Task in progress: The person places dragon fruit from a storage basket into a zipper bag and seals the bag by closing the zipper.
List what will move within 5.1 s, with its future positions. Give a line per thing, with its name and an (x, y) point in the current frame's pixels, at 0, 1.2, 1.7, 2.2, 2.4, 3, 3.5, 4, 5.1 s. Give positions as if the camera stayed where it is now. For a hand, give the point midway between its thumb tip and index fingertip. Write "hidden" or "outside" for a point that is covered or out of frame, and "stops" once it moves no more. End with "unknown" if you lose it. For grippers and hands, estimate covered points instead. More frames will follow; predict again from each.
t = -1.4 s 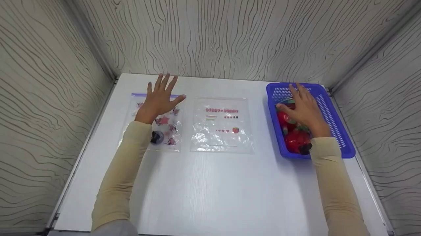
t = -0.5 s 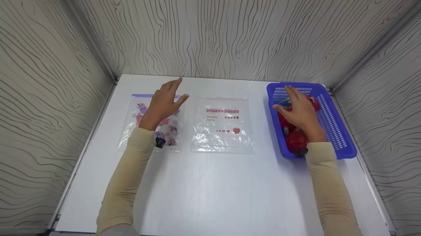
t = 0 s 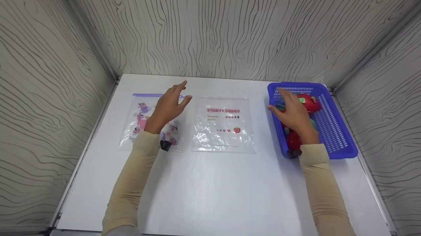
clear zipper bag with strawberry print: (223, 125) (223, 125) (223, 125) (223, 125) (223, 125) (223, 125) (223, 124) (223, 127) (221, 134)
left hand: (194, 95) (200, 103) (201, 108) (200, 112) (200, 114) (200, 122) (200, 126) (201, 127) (200, 130)
right hand: (278, 104) (265, 113) (260, 116) (257, 120) (256, 122) (256, 126) (257, 129) (257, 131) (256, 136)

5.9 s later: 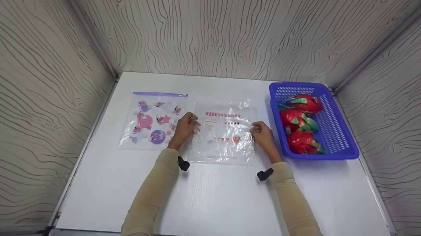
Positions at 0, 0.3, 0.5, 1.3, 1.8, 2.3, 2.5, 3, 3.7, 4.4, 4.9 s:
clear zipper bag with strawberry print: (222, 130) (223, 129) (225, 127) (228, 124) (228, 121) (229, 119) (230, 118) (232, 116) (235, 112) stops
left hand: (201, 126) (203, 123) (204, 120) (205, 115) (206, 112) (207, 108) (208, 106) (207, 102) (222, 100) (235, 100) (236, 98)
right hand: (257, 134) (258, 129) (259, 125) (268, 110) (270, 107) (265, 107) (266, 106) (267, 106) (266, 107) (256, 112) (249, 115)

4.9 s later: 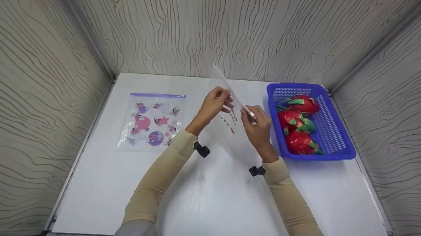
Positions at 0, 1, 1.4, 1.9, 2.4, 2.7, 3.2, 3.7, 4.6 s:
left hand: (235, 99) (233, 102) (234, 99) (235, 99) (239, 97) (242, 98) (244, 101) (243, 104) (231, 99)
right hand: (248, 115) (241, 118) (238, 118) (244, 112) (243, 101) (244, 99) (246, 100) stops

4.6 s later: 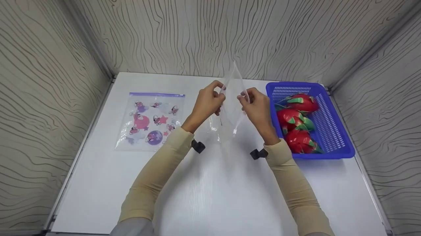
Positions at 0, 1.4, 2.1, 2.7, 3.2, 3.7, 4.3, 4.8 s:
left hand: (229, 98) (210, 98) (214, 97) (217, 97) stops
right hand: (246, 101) (260, 101) (257, 103) (252, 103) (250, 104) (253, 102) (262, 100) (270, 97)

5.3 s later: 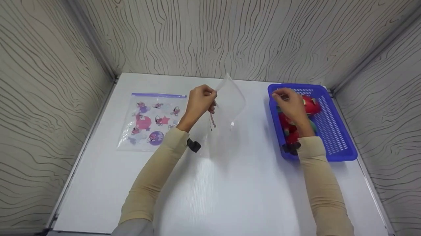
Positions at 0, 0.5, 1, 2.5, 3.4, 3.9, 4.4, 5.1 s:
right hand: (279, 99) (284, 100) (288, 101) (296, 112) (296, 119) (295, 123) stops

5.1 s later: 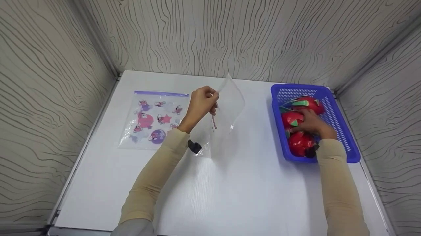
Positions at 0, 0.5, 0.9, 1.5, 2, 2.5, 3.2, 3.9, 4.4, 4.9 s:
red dragon fruit: (297, 122) (297, 122) (297, 121) (296, 120) (297, 117) (297, 115) (296, 112) (295, 110) (295, 107) (295, 104)
right hand: (299, 126) (300, 126) (300, 126) (301, 125) (303, 121) (302, 120) (301, 118) (300, 116) (300, 113) (299, 110)

